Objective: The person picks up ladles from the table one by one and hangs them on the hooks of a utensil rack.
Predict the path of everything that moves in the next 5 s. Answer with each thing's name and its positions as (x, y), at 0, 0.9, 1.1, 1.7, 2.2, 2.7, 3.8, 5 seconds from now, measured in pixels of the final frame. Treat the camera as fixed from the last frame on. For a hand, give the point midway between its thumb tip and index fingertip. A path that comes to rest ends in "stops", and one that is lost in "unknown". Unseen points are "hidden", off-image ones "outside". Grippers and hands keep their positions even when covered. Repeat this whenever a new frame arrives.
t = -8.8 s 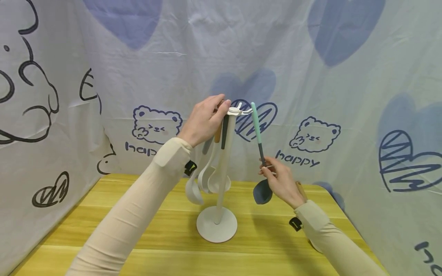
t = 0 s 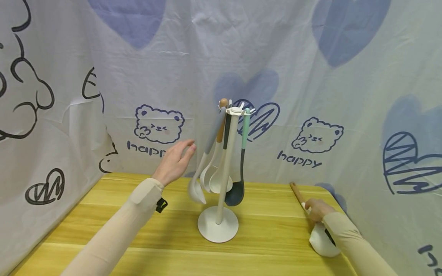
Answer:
white ladle with wooden handle: hidden (296, 208) (294, 204) (287, 193) (279, 178) (275, 171) (269, 161) (264, 159)
left hand: (195, 143) (196, 141) (195, 140) (196, 136) (198, 131) (203, 125) (214, 108) (227, 106)

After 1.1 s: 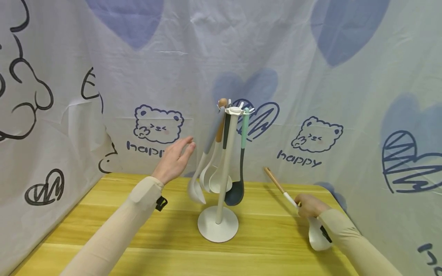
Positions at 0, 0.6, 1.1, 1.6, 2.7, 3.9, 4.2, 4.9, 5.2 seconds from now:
white ladle with wooden handle: (294, 203) (287, 192) (279, 177) (274, 170) (268, 161) (264, 158) (264, 158) (258, 162) (255, 163)
left hand: (194, 140) (195, 136) (198, 131) (202, 124) (213, 108) (226, 106) (227, 107) (226, 104) (225, 103)
right hand: (293, 206) (284, 197) (277, 185) (271, 179) (262, 171) (259, 167) (259, 167) (255, 170) (251, 172)

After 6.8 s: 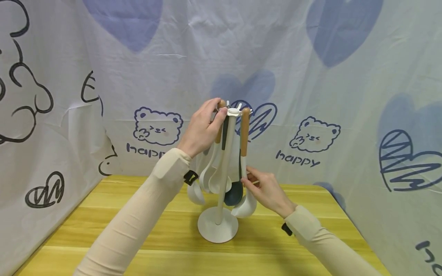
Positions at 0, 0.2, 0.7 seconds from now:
left hand: (224, 108) (224, 109) (214, 117)

